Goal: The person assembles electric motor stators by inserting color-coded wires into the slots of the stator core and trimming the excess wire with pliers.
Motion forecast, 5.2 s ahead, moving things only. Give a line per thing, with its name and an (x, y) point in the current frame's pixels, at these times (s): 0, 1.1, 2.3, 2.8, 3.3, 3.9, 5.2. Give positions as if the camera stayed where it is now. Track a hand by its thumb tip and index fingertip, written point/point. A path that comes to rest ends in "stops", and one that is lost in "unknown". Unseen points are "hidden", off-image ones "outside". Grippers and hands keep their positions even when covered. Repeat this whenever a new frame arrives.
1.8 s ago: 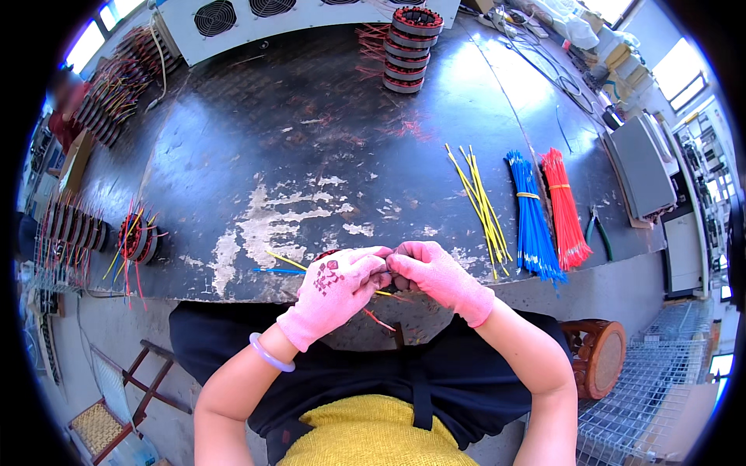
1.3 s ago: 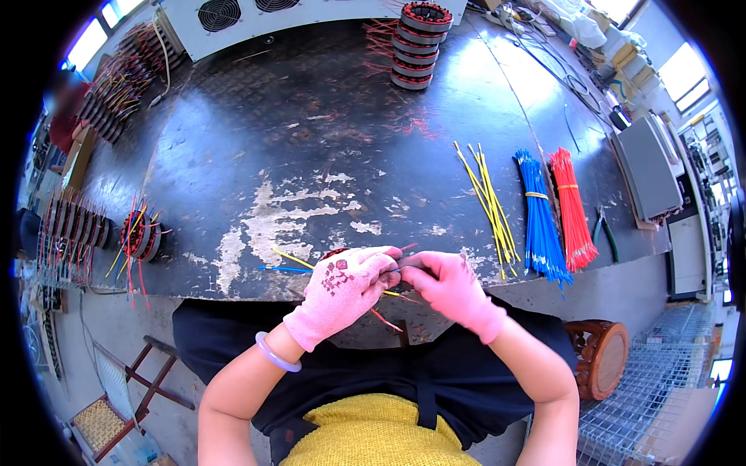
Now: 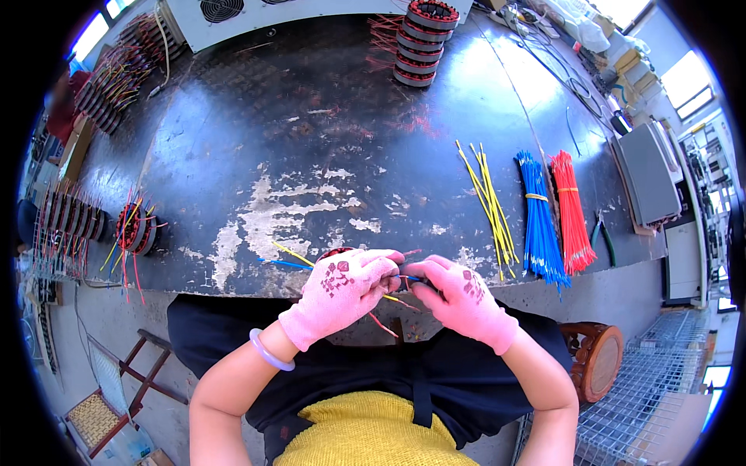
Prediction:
single red wire: hidden hidden hidden hidden hidden (557, 214) (301, 254)
left hand: (384, 284)/(393, 272) (383, 284)/(390, 274) (390, 285)/(390, 273) (365, 267)/(377, 243) (352, 263)/(362, 242) (356, 265)/(365, 245) (373, 286)/(393, 268)
right hand: (411, 289)/(405, 277) (398, 290)/(390, 291) (408, 290)/(396, 271) (404, 286)/(388, 273) (590, 252)/(595, 253) (584, 243)/(589, 245) (415, 282)/(416, 271)

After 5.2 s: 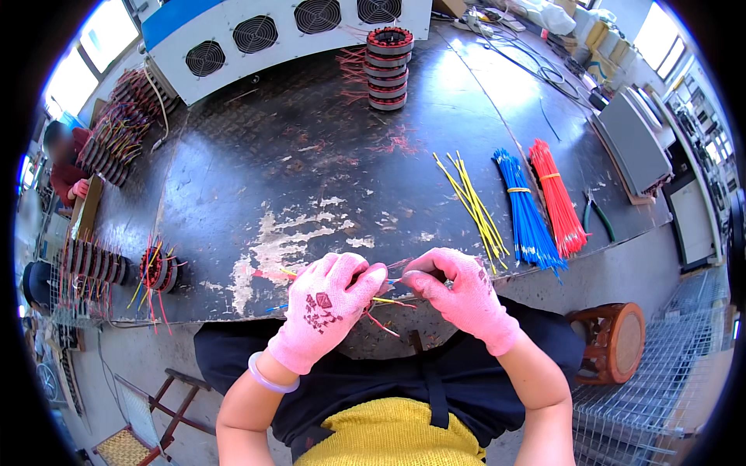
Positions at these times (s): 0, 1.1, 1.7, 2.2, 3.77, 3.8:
single red wire: (303, 271) (331, 280) stops
left hand: (370, 293)/(383, 274) (360, 266)/(364, 251) stops
right hand: (405, 284)/(405, 275) (396, 279)/(405, 282) (382, 272)/(376, 263) (427, 248)/(442, 222) (377, 276)/(374, 267) (377, 276)/(375, 268)

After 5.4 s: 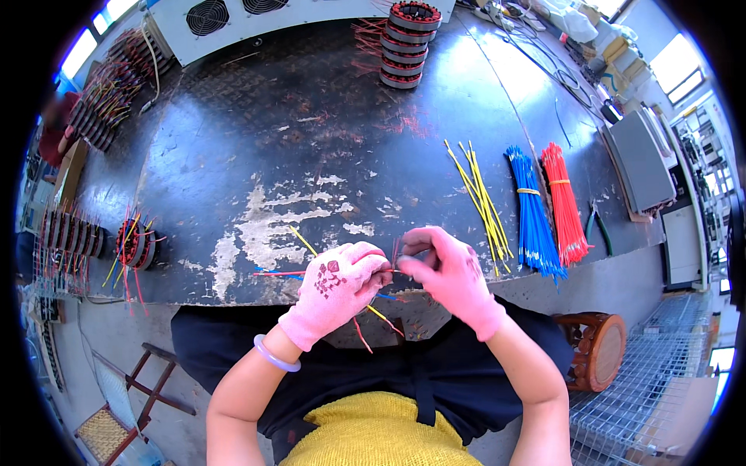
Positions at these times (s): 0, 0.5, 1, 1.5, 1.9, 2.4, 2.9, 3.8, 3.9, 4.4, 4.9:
right hand: (401, 266)/(403, 247) (402, 281)/(396, 284) (400, 261)/(403, 266) (413, 277)/(410, 247) (406, 273)/(402, 287) (402, 275)/(411, 269) (411, 282)/(412, 279) (408, 282)/(407, 256) (396, 276)/(394, 253) (403, 282)/(401, 270) (400, 284)/(397, 270)

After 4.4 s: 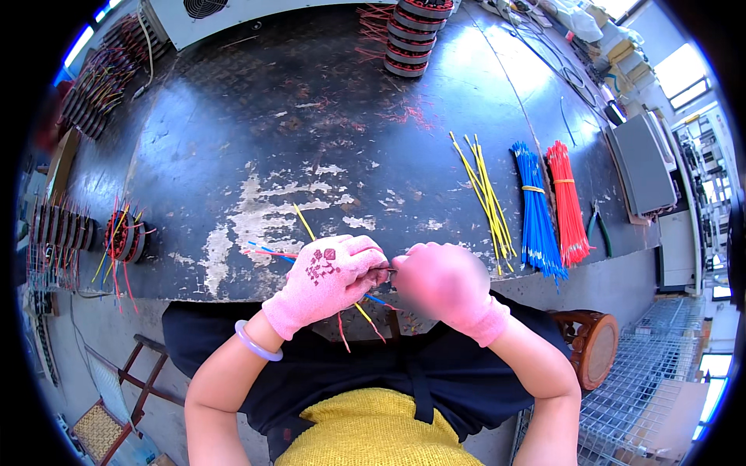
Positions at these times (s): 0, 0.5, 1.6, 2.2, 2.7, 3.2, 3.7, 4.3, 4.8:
motor stator with coloured leads: (338, 269) (339, 270) (329, 268) (306, 236) (310, 234) (307, 232) stops
green-handled cutting pliers: (598, 224) (598, 224) (594, 227) (491, 268) (391, 264) (388, 246) (389, 258) (400, 258) (379, 256)
single red wire: (319, 261) (318, 260) (340, 256) (296, 224) (299, 227) (295, 226) hidden hidden hidden
left hand: (375, 276)/(380, 267) (377, 277)/(378, 265) (332, 309)/(355, 245) (316, 281)/(319, 208) (309, 277)/(323, 205) (314, 275)/(318, 201) (309, 272)/(307, 197) (316, 267)/(294, 192) (317, 268)/(299, 194)
right hand: (403, 279)/(401, 266) (400, 281)/(398, 267) (580, 229)/(604, 235) (506, 274)/(471, 264) (404, 272)/(385, 278) (400, 249)/(386, 262) (400, 260)/(386, 277) (414, 262)/(392, 277) (395, 260)/(378, 274)

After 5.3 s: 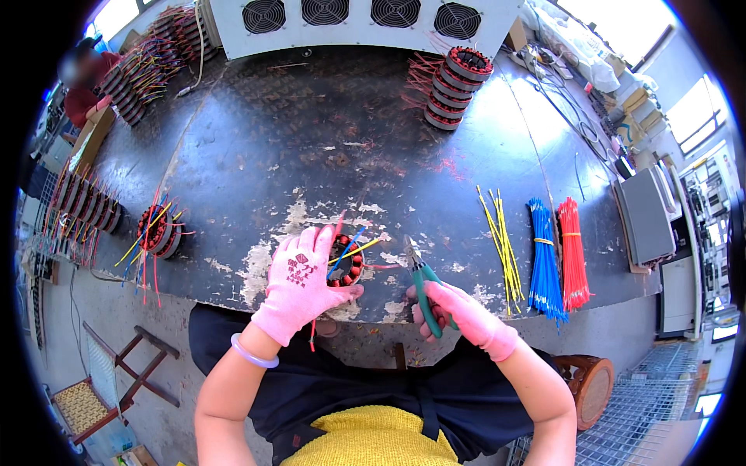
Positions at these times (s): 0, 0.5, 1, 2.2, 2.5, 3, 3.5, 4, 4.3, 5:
motor stator with coloured leads: (337, 261) (333, 257) (333, 257) (324, 246) (282, 257) (281, 261) (271, 267) (144, 217) (154, 215) (165, 207)
green-handled cutting pliers: (423, 283) (414, 294) (413, 288) (600, 277) (601, 270) (601, 270) (601, 270) (601, 270) (601, 270) hidden
left hand: (356, 290)/(328, 225) (352, 284)/(322, 222) (353, 285)/(323, 223) (330, 280)/(311, 216) (295, 290)/(276, 223) (293, 292)/(276, 228) (287, 294)/(262, 233) (156, 243)/(134, 195) (166, 241)/(145, 197) (186, 235)/(158, 182)
right hand: (428, 284)/(408, 298) (420, 295)/(406, 320) (413, 291)/(405, 304) (597, 275)/(609, 269) (427, 365)/(405, 320) (374, 240)/(357, 206) (357, 211)/(347, 175) (362, 270)/(349, 234) (366, 265)/(353, 230) (369, 251)/(356, 224)

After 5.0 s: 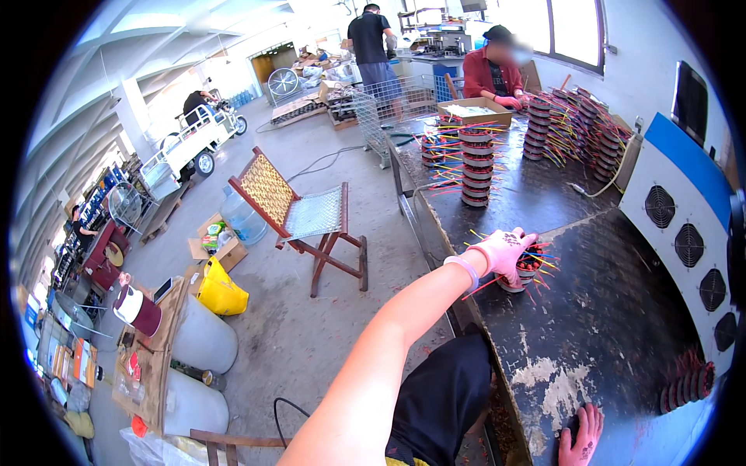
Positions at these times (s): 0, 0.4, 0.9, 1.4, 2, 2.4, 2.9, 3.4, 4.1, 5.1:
left hand: (515, 288)/(533, 235) (511, 286)/(526, 233) (504, 284)/(523, 228) (506, 284)/(524, 228) (506, 281)/(520, 227) (509, 283)/(523, 229) (509, 284)/(523, 231) (513, 284)/(529, 228) (516, 288)/(535, 236) (520, 287)/(535, 239)

